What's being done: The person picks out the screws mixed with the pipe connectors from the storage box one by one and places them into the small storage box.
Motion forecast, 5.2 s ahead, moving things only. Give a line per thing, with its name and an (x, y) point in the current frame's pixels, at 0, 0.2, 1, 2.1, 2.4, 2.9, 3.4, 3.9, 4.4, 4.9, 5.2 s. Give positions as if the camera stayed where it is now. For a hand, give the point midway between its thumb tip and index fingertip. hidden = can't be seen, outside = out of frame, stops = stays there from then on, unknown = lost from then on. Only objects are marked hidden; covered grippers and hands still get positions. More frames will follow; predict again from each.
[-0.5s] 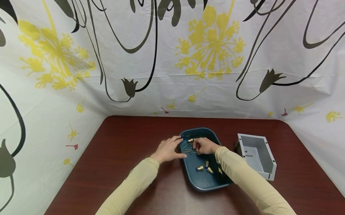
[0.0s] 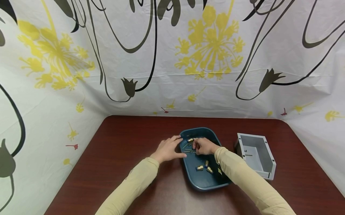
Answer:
thin metal screw: (194, 149) (193, 149) (197, 148) (206, 142) (212, 143) (225, 142) (238, 142) (247, 144) (249, 145) (249, 158) (249, 158)
right hand: (199, 151) (199, 151) (202, 147) (211, 143) (217, 143) (230, 142) (243, 142) (252, 144) (254, 145) (252, 144) (243, 140)

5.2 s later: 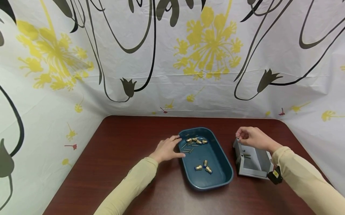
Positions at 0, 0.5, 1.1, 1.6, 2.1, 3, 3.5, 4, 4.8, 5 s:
thin metal screw: (191, 150) (191, 150) (191, 150) (191, 150) (191, 150) (191, 151) (193, 152) (193, 153) (197, 143) (199, 141)
right hand: (241, 140) (215, 137) (197, 142) (195, 146) (194, 149) (196, 152) (197, 152) (197, 153) (201, 143) (203, 142)

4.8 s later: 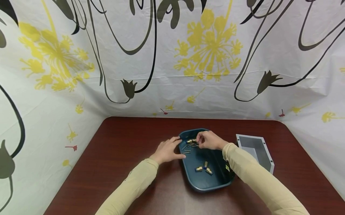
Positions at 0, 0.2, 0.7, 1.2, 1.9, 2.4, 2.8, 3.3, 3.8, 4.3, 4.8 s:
thin metal screw: (197, 145) (200, 142) (206, 139) (216, 135) (240, 133) (250, 137) (251, 139) hidden hidden hidden hidden
right hand: (201, 144) (204, 143) (211, 139) (220, 135) (244, 134) (254, 138) (255, 139) (231, 134) (201, 137) (197, 143) (196, 145)

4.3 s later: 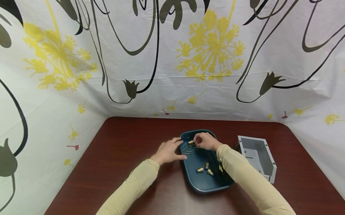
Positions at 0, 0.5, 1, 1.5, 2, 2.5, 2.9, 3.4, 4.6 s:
thin metal screw: (197, 148) (196, 149) (195, 149) (195, 150) (194, 150) (194, 146) (199, 142) (210, 140) (243, 142)
right hand: (199, 144) (197, 146) (196, 149) (197, 151) (197, 152) (199, 147) (203, 141) (214, 139) (247, 141)

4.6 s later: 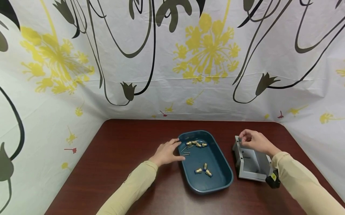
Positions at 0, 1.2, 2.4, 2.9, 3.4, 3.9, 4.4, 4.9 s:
thin metal screw: (186, 152) (186, 152) (186, 152) (186, 152) (186, 152) (187, 152) (190, 150) (191, 146)
right hand: (244, 141) (242, 140) (191, 149) (190, 152) (191, 153) (191, 153) (195, 149) (197, 147)

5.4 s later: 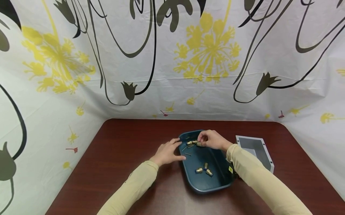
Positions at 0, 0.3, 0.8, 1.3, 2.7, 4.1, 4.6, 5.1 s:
thin metal screw: (198, 142) (204, 141) (214, 139) (227, 139) (248, 142) hidden hidden hidden
right hand: (203, 143) (207, 142) (218, 141) (231, 141) (251, 142) (194, 143) (192, 150) (191, 152)

